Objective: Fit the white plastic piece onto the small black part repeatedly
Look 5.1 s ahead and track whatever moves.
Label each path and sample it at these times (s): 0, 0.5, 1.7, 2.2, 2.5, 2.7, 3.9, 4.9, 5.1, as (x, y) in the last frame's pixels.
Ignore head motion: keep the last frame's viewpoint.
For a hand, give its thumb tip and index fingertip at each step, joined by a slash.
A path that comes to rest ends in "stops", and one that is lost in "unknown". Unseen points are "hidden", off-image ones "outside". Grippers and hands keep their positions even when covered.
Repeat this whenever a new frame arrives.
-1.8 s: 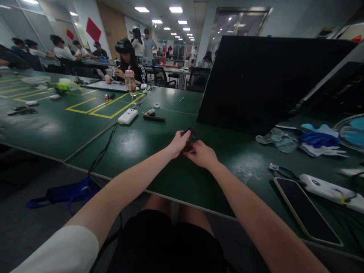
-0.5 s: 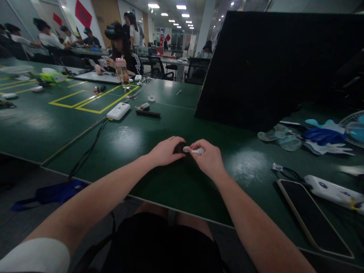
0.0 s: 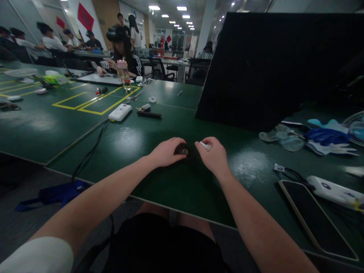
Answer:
small black part: (181, 149) (179, 147) (178, 147) (178, 147) (178, 147) (178, 147) (177, 146) (177, 144) (169, 138)
white pointed plastic piece: (205, 146) (196, 144) (187, 151) (189, 150) (189, 150) (189, 150) (188, 149) (187, 146) (178, 137)
small white round disc: (185, 151) (183, 148) (181, 149) (182, 148) (182, 148) (181, 148) (181, 147) (180, 145) (166, 146)
left hand: (184, 155)/(185, 144) (183, 153)/(183, 143) (182, 153)/(182, 142) (182, 153)/(181, 142) (182, 153)/(181, 142) (182, 153)/(181, 142) (181, 153)/(181, 141) (180, 150)/(178, 140) (173, 143)/(170, 133)
right hand: (197, 142)/(201, 144) (198, 141)/(195, 142) (191, 148)/(193, 147) (193, 143)/(199, 156) (197, 139)/(201, 155) stops

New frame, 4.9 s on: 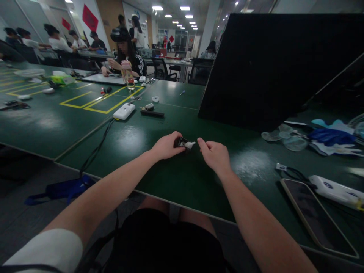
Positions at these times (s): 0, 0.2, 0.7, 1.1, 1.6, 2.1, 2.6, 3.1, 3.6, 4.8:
small black part: (180, 143) (172, 137) (136, 130) (126, 120) (176, 131) (208, 137) (178, 130) (187, 144) stops
white pointed plastic piece: (189, 145) (183, 138) (143, 140) (225, 165) stops
small white round disc: (183, 144) (169, 145) (137, 147) hidden hidden hidden (195, 147) (198, 146) (192, 146) (190, 146)
left hand: (183, 149)/(182, 139) (177, 142)/(173, 133) (136, 132)/(143, 126) (129, 123)/(124, 115) (179, 134)/(173, 126) (207, 134)/(201, 128) (179, 134)/(176, 125) (187, 148)/(188, 137) (188, 151)/(190, 140) (189, 151)/(190, 140)
right hand: (198, 139)/(202, 154) (201, 139)/(203, 153) (204, 139)/(204, 152) (210, 135)/(208, 149) (204, 140)/(204, 150) (218, 133)/(212, 146) (193, 148)/(195, 145) (199, 143)/(198, 140) (195, 143)/(193, 140) (192, 146)/(194, 148)

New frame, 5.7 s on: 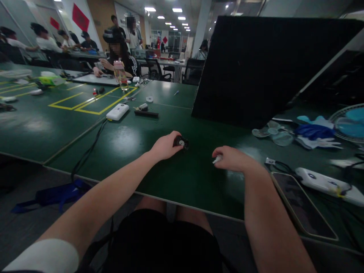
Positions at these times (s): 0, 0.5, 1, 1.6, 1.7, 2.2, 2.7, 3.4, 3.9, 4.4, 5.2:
small black part: (179, 141) (180, 144) (181, 144) (180, 144) (181, 145) (180, 144) (180, 144) (137, 131) (129, 120) (182, 132) (183, 128)
white pointed plastic piece: (217, 159) (200, 143) (191, 146) (189, 146) (189, 147) (189, 147) (190, 148) (142, 133) (139, 134) stops
small white round disc: (181, 143) (184, 145) (185, 145) (183, 145) (184, 146) (184, 146) (184, 146) hidden hidden hidden (199, 150)
left hand: (182, 147)/(181, 136) (182, 149)/(183, 139) (184, 150)/(183, 140) (183, 150)/(183, 140) (184, 150)/(183, 140) (183, 151)/(184, 140) (183, 150)/(183, 140) (138, 137)/(143, 128) (132, 122)/(126, 115) (184, 132)/(179, 127) (184, 128)/(184, 124)
right hand: (217, 163)/(214, 157) (200, 142)/(199, 141) (195, 143)/(193, 144) (194, 146)/(194, 147) (193, 145)/(194, 149) (192, 148)/(193, 147) (194, 143)/(200, 153) (200, 139)/(202, 152) (196, 146)/(200, 154) (194, 147)/(199, 153) (194, 151)/(195, 148)

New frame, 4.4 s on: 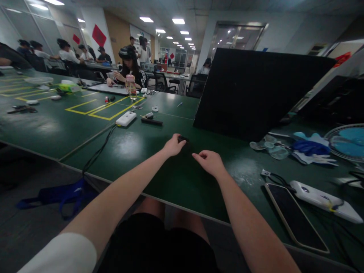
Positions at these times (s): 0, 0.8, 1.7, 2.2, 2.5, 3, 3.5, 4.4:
small black part: (183, 140) (184, 136) (183, 153) stops
white pointed plastic piece: (144, 139) (144, 139) (144, 139) (144, 139) (144, 139) (197, 155) (193, 154) (193, 157)
small white round disc: hidden (197, 157) (185, 154) stops
left hand: (185, 140)/(180, 135) (185, 136)/(185, 132) (185, 159)/(188, 149) stops
right hand: (193, 155)/(198, 160) (193, 158)/(194, 156) (189, 153)/(188, 153) (192, 151)/(194, 148) (205, 154)/(208, 154) (193, 157)/(195, 150) (196, 153)/(194, 148) (207, 142)/(202, 153)

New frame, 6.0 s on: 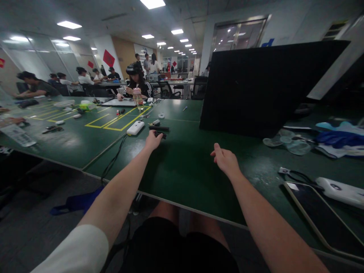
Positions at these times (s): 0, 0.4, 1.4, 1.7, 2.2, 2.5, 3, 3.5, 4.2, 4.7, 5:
small black part: (160, 135) (210, 148) (180, 146) (186, 153) (186, 155) (183, 154) (185, 155) (185, 156) (184, 155) (183, 155) (166, 149)
white pointed plastic piece: hidden hidden hidden hidden hidden (205, 164) (205, 158) (196, 157) (194, 160) (193, 159) (175, 151)
small white round disc: hidden hidden (204, 157) (194, 155) (189, 157) (185, 155) (188, 156) stops
left hand: (162, 134)/(157, 132) (213, 148)/(206, 142) (182, 150)/(181, 141) (187, 159)/(189, 149) (188, 160)/(189, 150) (185, 157)/(186, 148) (187, 160)/(188, 150) (188, 162)/(189, 151) (188, 162)/(189, 152) (187, 161)/(188, 151) (169, 154)/(169, 145)
right hand: (215, 144)/(211, 156) (222, 141)/(218, 155) (204, 159)/(205, 156) (196, 155)/(195, 155) (193, 157)/(196, 152) (199, 166)/(202, 156) (196, 160)/(202, 157) (195, 160)/(196, 156) (199, 151)/(204, 165) (207, 148)/(211, 162) (207, 150)/(212, 163)

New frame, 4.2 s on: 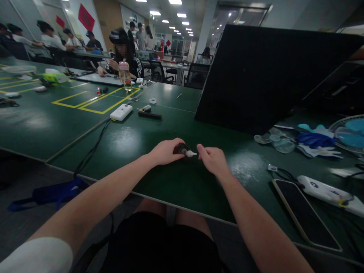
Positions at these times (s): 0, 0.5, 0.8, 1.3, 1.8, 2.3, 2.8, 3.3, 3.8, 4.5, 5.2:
small black part: (180, 149) (179, 148) (159, 140) (143, 136) (155, 129) (198, 141) (169, 131) (180, 144) (184, 149) (178, 142) (182, 147)
white pointed plastic piece: (191, 154) (189, 153) (169, 143) (148, 139) (157, 137) hidden hidden hidden hidden (198, 153) (194, 150)
small white round disc: (184, 151) (183, 151) (184, 153) (187, 156) (189, 160) (189, 160) (189, 160) (192, 162) (187, 152) (180, 144) (186, 148)
left hand: (183, 156)/(185, 145) (182, 155)/(184, 144) (162, 146)/(163, 135) (140, 140)/(148, 132) (157, 128)/(152, 123) (201, 136)/(196, 133) (174, 135)/(170, 126) (181, 148)/(182, 137) (187, 157)/(190, 146) (180, 147)/(180, 136) (185, 153)/(186, 142)
right hand: (198, 145)/(201, 160) (206, 142)/(208, 158) (206, 144)/(209, 158) (204, 146)/(208, 158) (209, 143)/(209, 157) (198, 154)/(203, 148) (198, 152)/(194, 150) (191, 160)/(192, 160) (190, 151)/(189, 152) (200, 157)/(198, 151) (199, 151)/(195, 150)

